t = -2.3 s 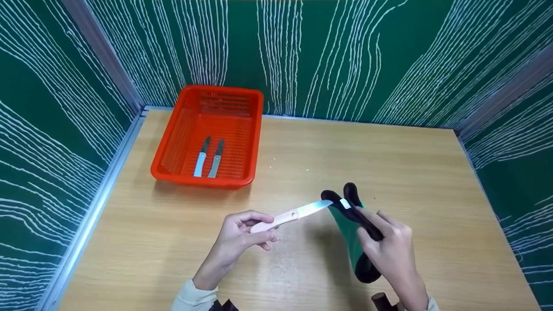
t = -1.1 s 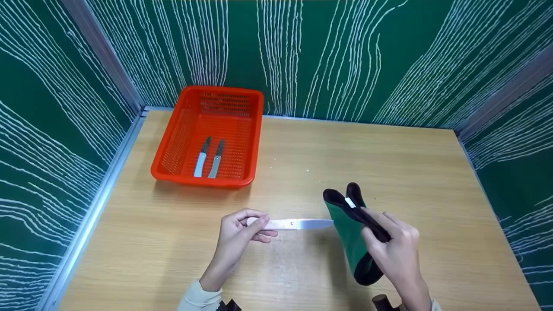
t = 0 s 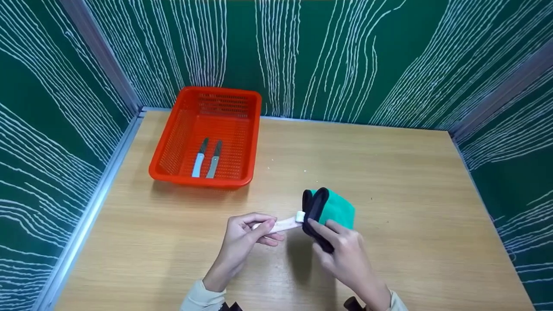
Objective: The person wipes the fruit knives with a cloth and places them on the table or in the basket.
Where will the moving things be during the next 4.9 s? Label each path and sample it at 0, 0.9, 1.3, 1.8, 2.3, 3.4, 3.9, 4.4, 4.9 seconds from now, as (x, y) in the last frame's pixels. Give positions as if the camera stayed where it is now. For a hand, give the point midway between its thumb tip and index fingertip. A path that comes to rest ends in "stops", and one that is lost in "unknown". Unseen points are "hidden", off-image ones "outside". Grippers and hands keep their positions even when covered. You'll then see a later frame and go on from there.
green cloth with black trim: (329, 216) (334, 234) (350, 235) (346, 228) (333, 214) (339, 229) (353, 225) (340, 228) (326, 212)
right hand: (323, 229) (349, 220) (370, 217) (365, 212) (327, 229) (357, 215) (377, 208) (353, 213) (324, 228)

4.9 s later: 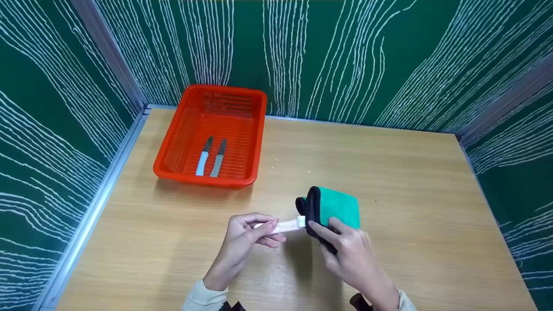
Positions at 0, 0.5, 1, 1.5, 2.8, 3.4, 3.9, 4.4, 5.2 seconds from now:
fruit knife with pale pink handle: (294, 225) (293, 225) (291, 224) (292, 222) (290, 224) (281, 216) (266, 191) (245, 169) (225, 152)
green cloth with black trim: (331, 214) (330, 216) (345, 233) (356, 225) (330, 216) (350, 238) (392, 226) (413, 223) (398, 225)
left hand: (289, 220) (287, 221) (283, 221) (285, 220) (282, 221) (271, 216) (259, 199) (241, 181) (232, 161)
right hand: (329, 231) (341, 226) (364, 219) (379, 208) (338, 226) (366, 221) (414, 210) (427, 213) (387, 229)

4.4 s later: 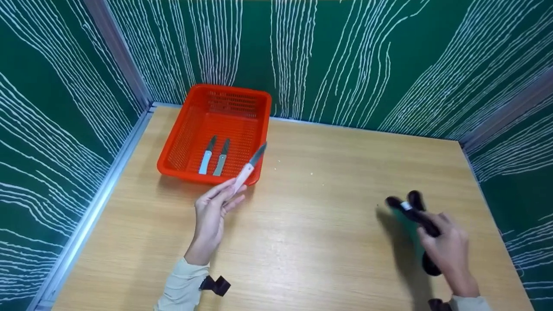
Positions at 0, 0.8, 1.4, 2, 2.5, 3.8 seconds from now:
fruit knife with pale pink handle: (249, 168) (229, 151) (234, 149) (228, 146) (241, 158) (243, 158)
green cloth with black trim: (415, 228) (399, 230) stops
left hand: (245, 181) (236, 161) (240, 156) (238, 149) (253, 167) (258, 162)
right hand: (429, 219) (389, 234) (388, 235) (388, 236) (388, 235) (392, 238)

